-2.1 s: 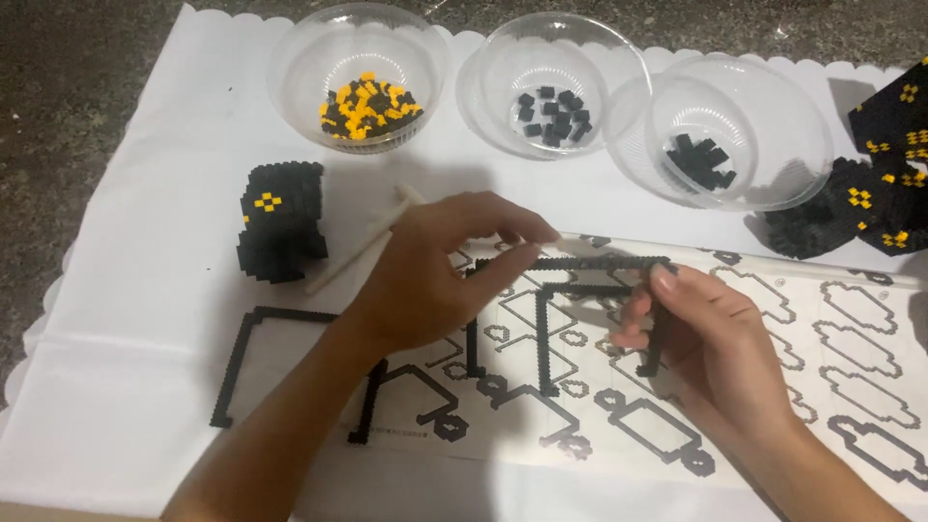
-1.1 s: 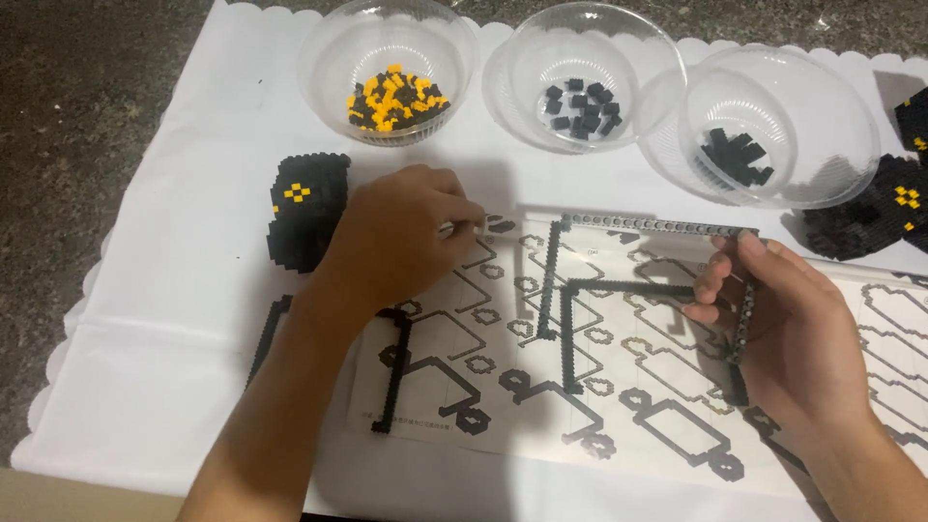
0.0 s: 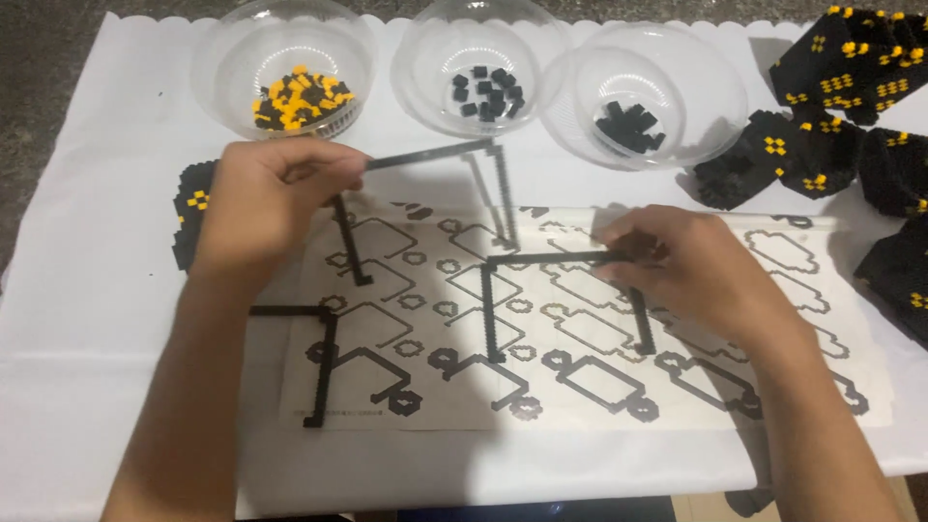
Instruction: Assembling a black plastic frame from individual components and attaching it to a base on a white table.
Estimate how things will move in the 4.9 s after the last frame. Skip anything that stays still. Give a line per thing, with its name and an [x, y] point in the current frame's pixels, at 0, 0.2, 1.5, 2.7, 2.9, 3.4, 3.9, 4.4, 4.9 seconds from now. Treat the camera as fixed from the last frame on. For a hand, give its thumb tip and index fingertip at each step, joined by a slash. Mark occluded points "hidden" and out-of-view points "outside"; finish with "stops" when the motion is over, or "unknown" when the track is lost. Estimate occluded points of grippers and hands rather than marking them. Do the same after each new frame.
black U-shaped brick frame: [418, 157] [394, 126] [392, 111] [511, 256] stops
black U-shaped brick frame: [560, 258] [561, 252] [551, 258] [522, 269] [520, 267] [517, 267] [541, 260] [536, 262] [520, 270]
left hand: [361, 162]/[366, 173] [336, 143]/[340, 138] [334, 137]/[335, 123] [444, 275]/[450, 258] [441, 272]/[446, 255] [435, 259]/[444, 237] [335, 244]/[346, 260] [353, 254]/[372, 267] [449, 263]/[460, 266]
right hand: [600, 275]/[601, 248] [616, 267]/[602, 251] [604, 258]/[603, 245] [589, 274]/[579, 253] [602, 263]/[586, 249] [584, 263]/[572, 247] [607, 251]/[593, 240] [598, 252]/[587, 242] [585, 268]/[570, 251]

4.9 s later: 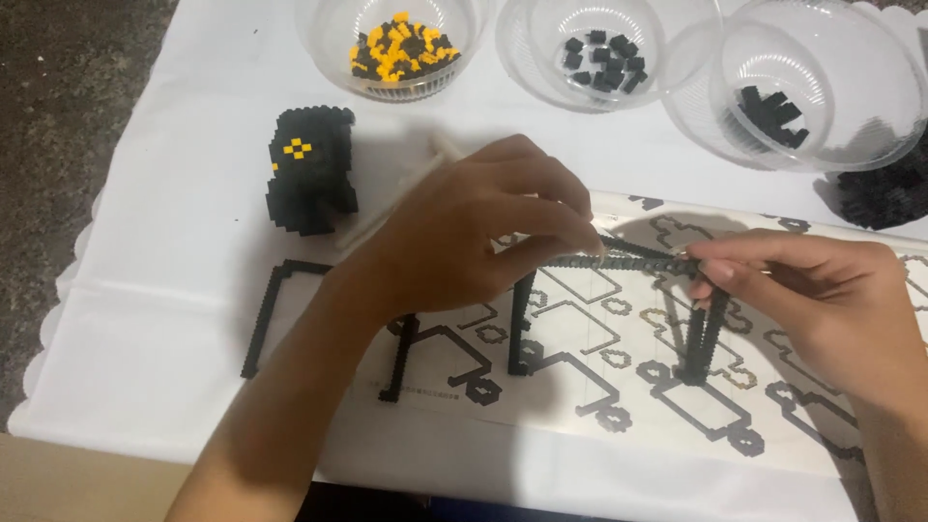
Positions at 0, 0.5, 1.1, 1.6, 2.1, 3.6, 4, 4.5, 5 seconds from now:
left hand: [578, 247]/[594, 253] [535, 208]/[542, 215] [454, 223]/[483, 236] [518, 223]/[535, 223] [579, 270]/[634, 236] [447, 211]/[475, 221] [448, 224]/[472, 235] [500, 204]/[541, 209] [578, 271]/[643, 257]

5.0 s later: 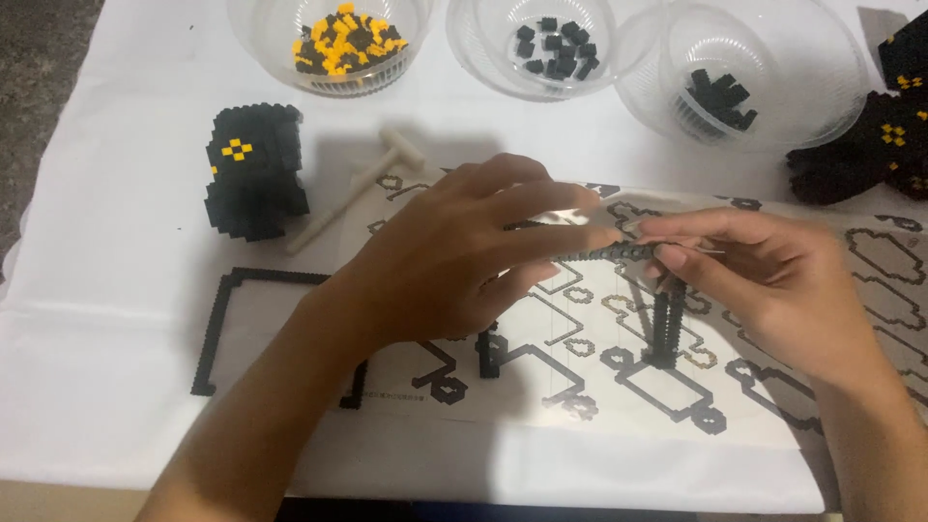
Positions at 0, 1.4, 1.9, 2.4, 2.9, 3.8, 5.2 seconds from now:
black U-shaped brick frame: [592, 252] [588, 249] [588, 249] [589, 250] [593, 246] [594, 247] [591, 226]
left hand: [538, 263]/[600, 245] [424, 247]/[443, 250] [424, 243]/[442, 246] [487, 222]/[514, 224] [477, 210]/[512, 207] [418, 232]/[457, 240] [480, 237]/[486, 238]
right hand: [669, 259]/[647, 231] [669, 254]/[649, 230] [667, 252]/[647, 226] [682, 241]/[651, 227] [701, 231]/[654, 223] [698, 231]/[658, 220] [706, 224]/[662, 207]

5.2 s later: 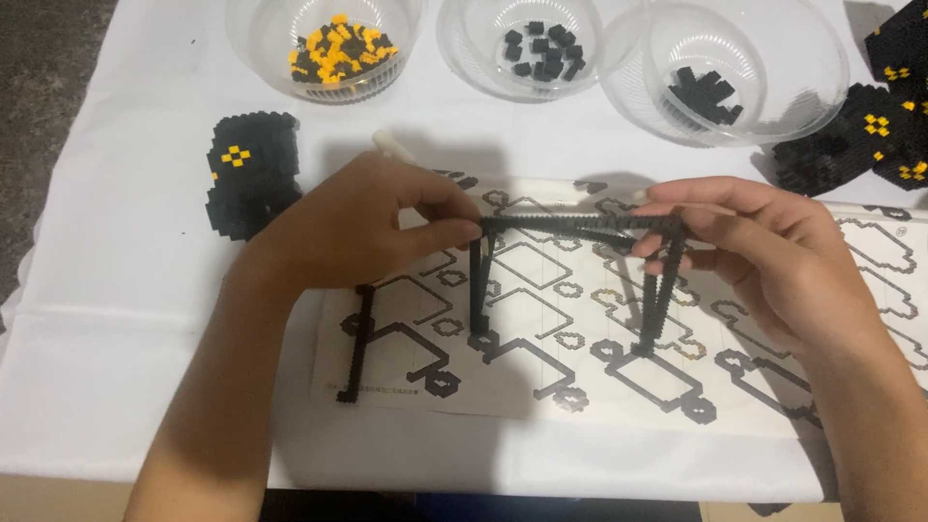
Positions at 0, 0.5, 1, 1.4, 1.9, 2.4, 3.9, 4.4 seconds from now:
black U-shaped brick frame: [573, 235] [573, 235] [576, 235] [587, 260] [589, 257] [588, 257] [660, 252] [659, 267]
black U-shaped brick frame: [580, 222] [561, 195] [518, 131] [512, 159] [516, 173] stops
black U-shaped brick frame: [304, 281] [304, 281] [304, 281] [304, 281] [304, 281] [304, 281] [339, 266] [437, 210]
left hand: [470, 234]/[477, 236] [449, 196]/[453, 209] [414, 147]/[422, 175] [426, 171]/[420, 198] [502, 241]/[520, 231] [507, 252]/[524, 248] [382, 275]/[417, 257] [479, 210]/[503, 185]
right hand: [691, 217]/[649, 202] [675, 216]/[661, 193] [635, 257]/[633, 234] [649, 269]/[640, 260] [647, 266]/[641, 256] [644, 266]/[638, 255] [724, 241]/[723, 242] [671, 271]/[655, 271]

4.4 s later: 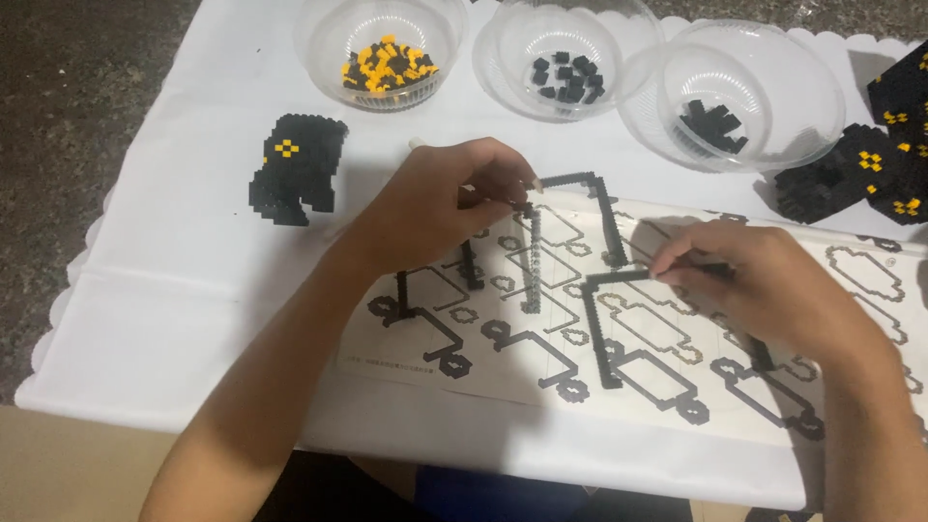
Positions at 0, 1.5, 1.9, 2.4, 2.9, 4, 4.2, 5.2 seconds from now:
black U-shaped brick frame: [663, 274] [687, 275] [677, 272] stops
black U-shaped brick frame: [467, 206] [434, 203] [441, 203] [497, 224] [521, 196] [537, 195] [547, 183] [560, 179]
left hand: [503, 210]/[526, 188] [463, 208]/[499, 196] [477, 208]/[507, 193] [520, 228]/[549, 204] [459, 204]/[473, 194] [443, 221]/[473, 168] [452, 197]/[476, 148] [464, 177]/[474, 187]
right hand: [674, 282]/[660, 281] [691, 285]/[684, 271] [673, 259]/[671, 239] [583, 281]/[574, 280] [606, 263]/[597, 263] [624, 259]/[612, 251] [634, 253]/[626, 250] [643, 247]/[636, 255]

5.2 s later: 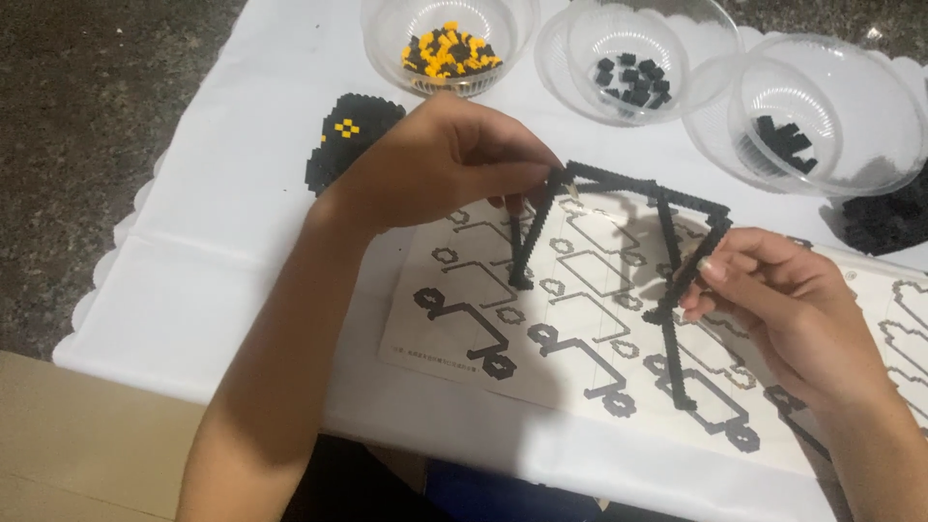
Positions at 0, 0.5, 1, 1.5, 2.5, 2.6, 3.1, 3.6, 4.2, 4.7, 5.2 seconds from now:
left hand: [544, 177]/[551, 188] [542, 177]/[548, 182] [544, 173]/[545, 185] [544, 176]/[547, 188] [544, 186]/[550, 189] [544, 185]/[550, 190] [542, 181]/[550, 189] [517, 205]/[522, 212] [481, 260]/[486, 265] [485, 271]/[489, 273] [484, 268]/[488, 273]

